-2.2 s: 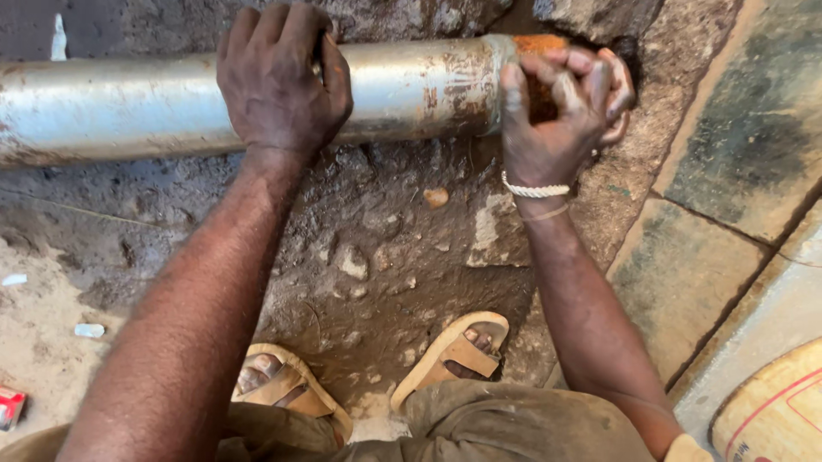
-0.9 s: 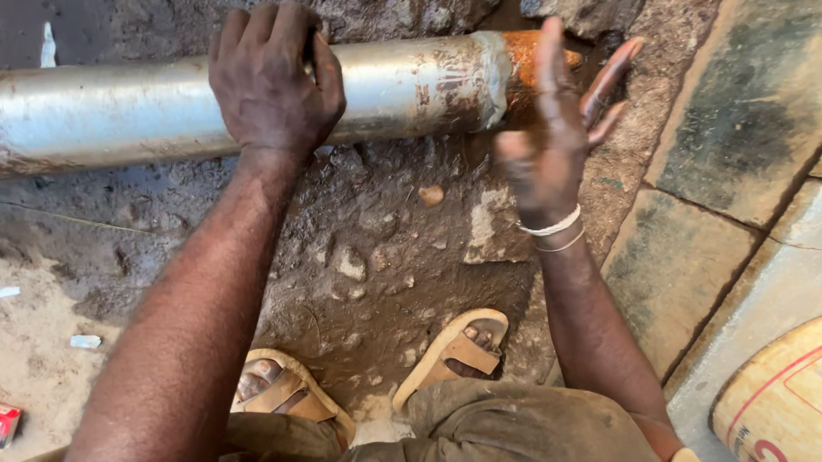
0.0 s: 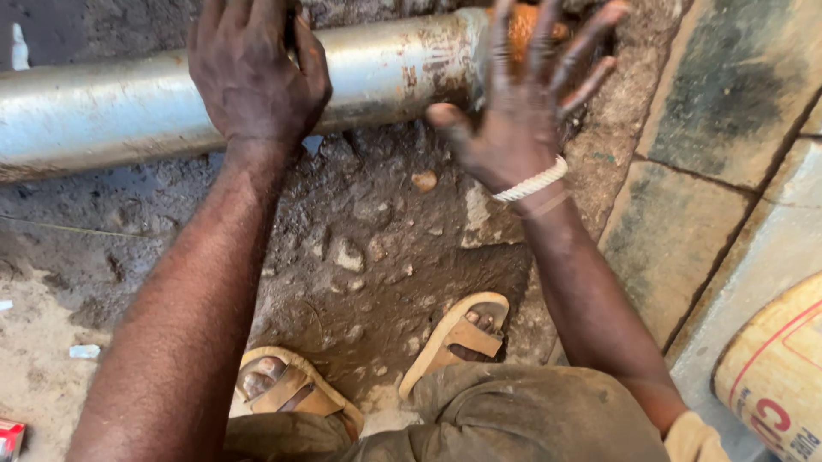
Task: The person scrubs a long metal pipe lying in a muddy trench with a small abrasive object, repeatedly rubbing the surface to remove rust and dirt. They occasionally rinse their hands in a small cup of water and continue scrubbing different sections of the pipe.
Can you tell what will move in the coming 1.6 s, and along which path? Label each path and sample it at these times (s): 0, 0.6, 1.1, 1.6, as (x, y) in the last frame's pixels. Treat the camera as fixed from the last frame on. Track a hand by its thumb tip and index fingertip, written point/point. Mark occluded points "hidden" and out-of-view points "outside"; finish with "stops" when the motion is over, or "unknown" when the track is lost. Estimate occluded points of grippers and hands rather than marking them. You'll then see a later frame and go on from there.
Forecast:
left hand: (278, 34)/(284, 17) (277, 29)/(282, 5) (281, 26)/(284, 14) (280, 24)/outside
right hand: (444, 122)/(511, 29) (441, 110)/(503, 13) (427, 109)/(488, 21) (419, 121)/(476, 40)

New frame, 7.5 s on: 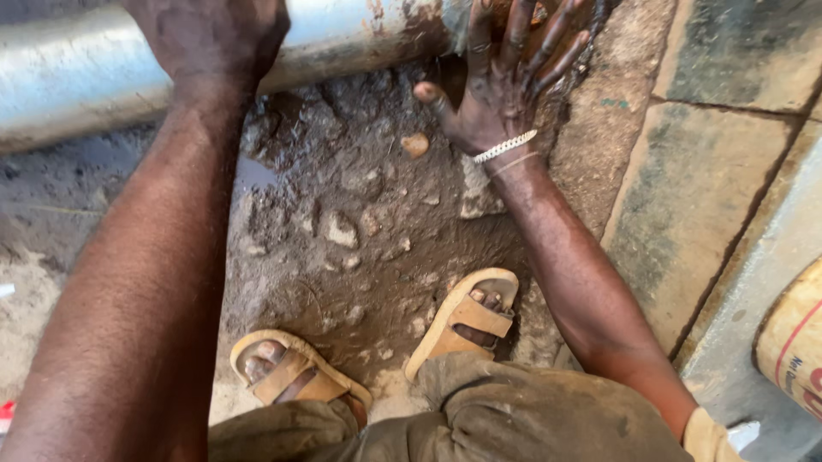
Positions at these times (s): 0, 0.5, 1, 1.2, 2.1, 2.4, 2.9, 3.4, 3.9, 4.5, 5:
long metal pump pipe with rusty ends: hidden (149, 63) (162, 58) (156, 67) (114, 37) (111, 45) (125, 51) (119, 42) stops
right hand: (428, 86)/(493, 12) outside outside outside unknown

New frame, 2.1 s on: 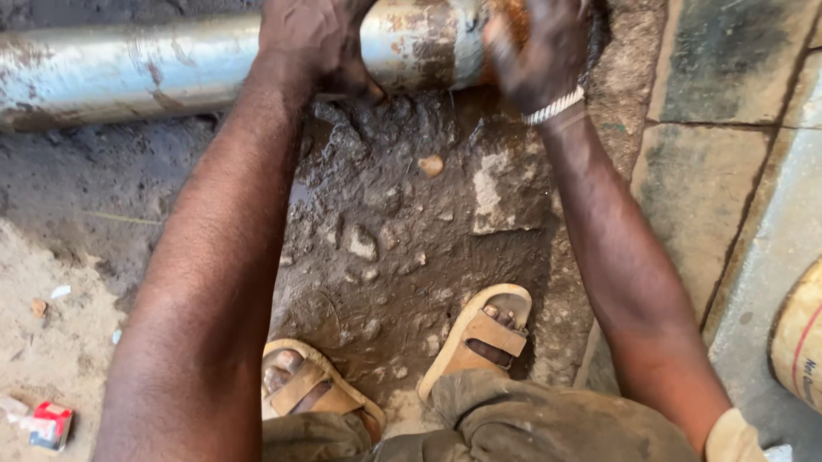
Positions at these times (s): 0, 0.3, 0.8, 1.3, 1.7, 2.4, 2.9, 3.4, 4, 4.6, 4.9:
left hand: (368, 107)/(364, 2) (372, 106)/(368, 8) (372, 107)/(361, 20) (374, 103)/(366, 15) (374, 102)/(369, 7) (371, 104)/(365, 6) (371, 101)/(366, 6) (374, 103)/(365, 8) (375, 102)/(371, 5) (376, 104)/(369, 9) (373, 108)/(366, 11)

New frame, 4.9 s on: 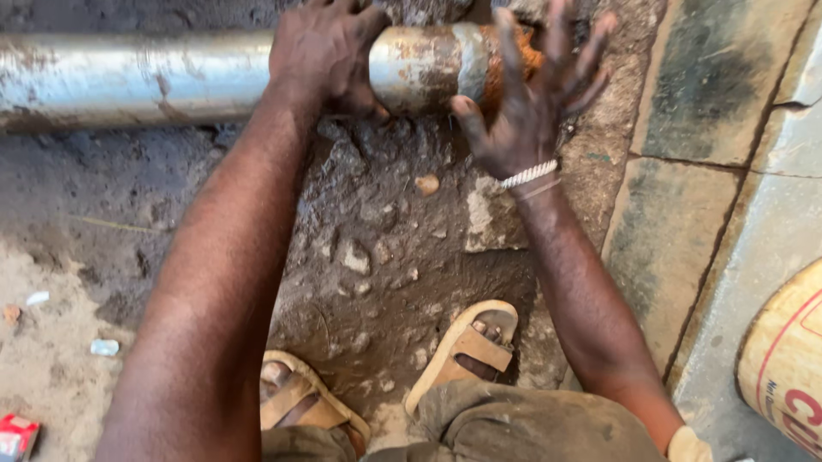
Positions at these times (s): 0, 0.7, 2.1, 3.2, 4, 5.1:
left hand: (377, 122)/(375, 28) (379, 124)/(370, 27) (380, 122)/(372, 17) (377, 122)/(373, 17) (378, 123)/(375, 11) (377, 119)/(368, 16)
right hand: (456, 112)/(503, 34) (458, 100)/(493, 11) (432, 109)/(477, 8) (436, 130)/(471, 41) (437, 83)/outside (432, 139)/(475, 62)

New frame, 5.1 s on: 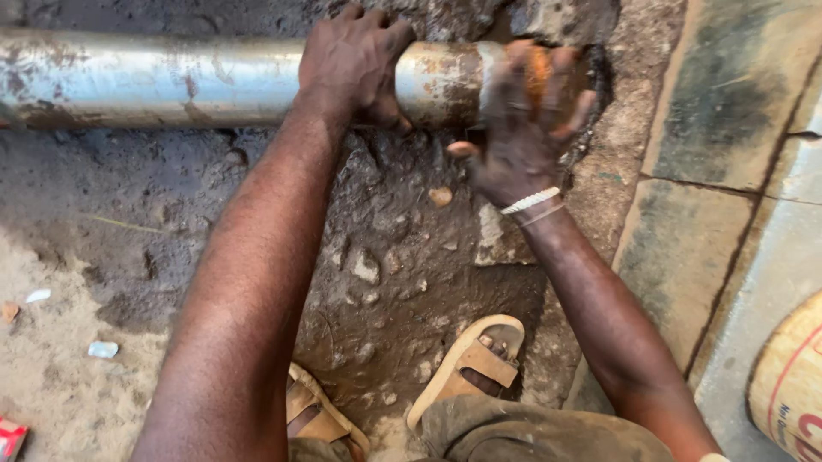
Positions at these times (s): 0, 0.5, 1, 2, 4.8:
right hand: (457, 151)/(508, 79) (453, 155)/(502, 78) (476, 149)/(518, 46) (470, 139)/(510, 22) (480, 141)/(533, 52)

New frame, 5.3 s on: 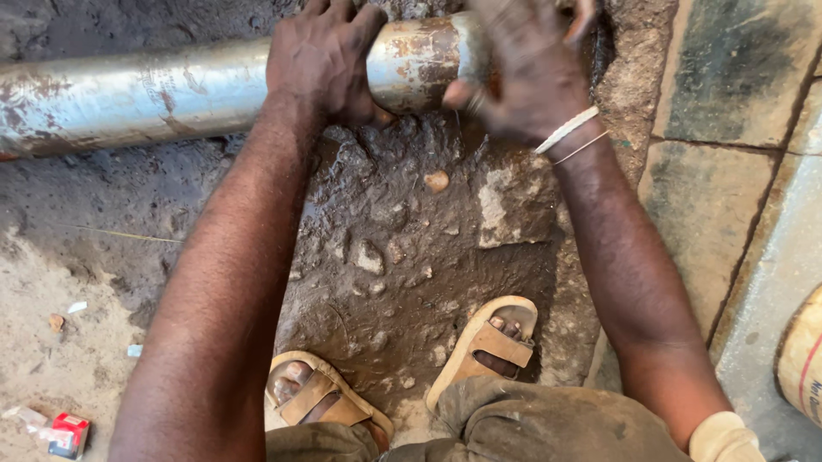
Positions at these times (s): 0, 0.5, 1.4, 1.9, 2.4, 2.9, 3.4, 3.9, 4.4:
long metal pump pipe with rusty ends: (221, 90) (211, 92) (258, 108) (251, 110) (221, 256) stops
small pale green cup: hidden hidden hidden (444, 13) (388, 243) (415, 270) (362, 302) (373, 342) (373, 342)
left hand: (384, 114)/(370, 21) (384, 115)/(370, 18) outside outside (346, 257)/(360, 243) (401, 260)/(376, 238) (426, 235)/(423, 210) (392, 163)/(414, 124) (196, 146)/(251, 47)
right hand: (452, 85)/outside (457, 27)/outside (224, 64)/(198, 18) (402, 114)/(383, 96) (418, 215)/(419, 202) (434, 206)/(415, 196) (383, 172)/(382, 175) (381, 76)/(382, 16) (259, 125)/(266, 71)

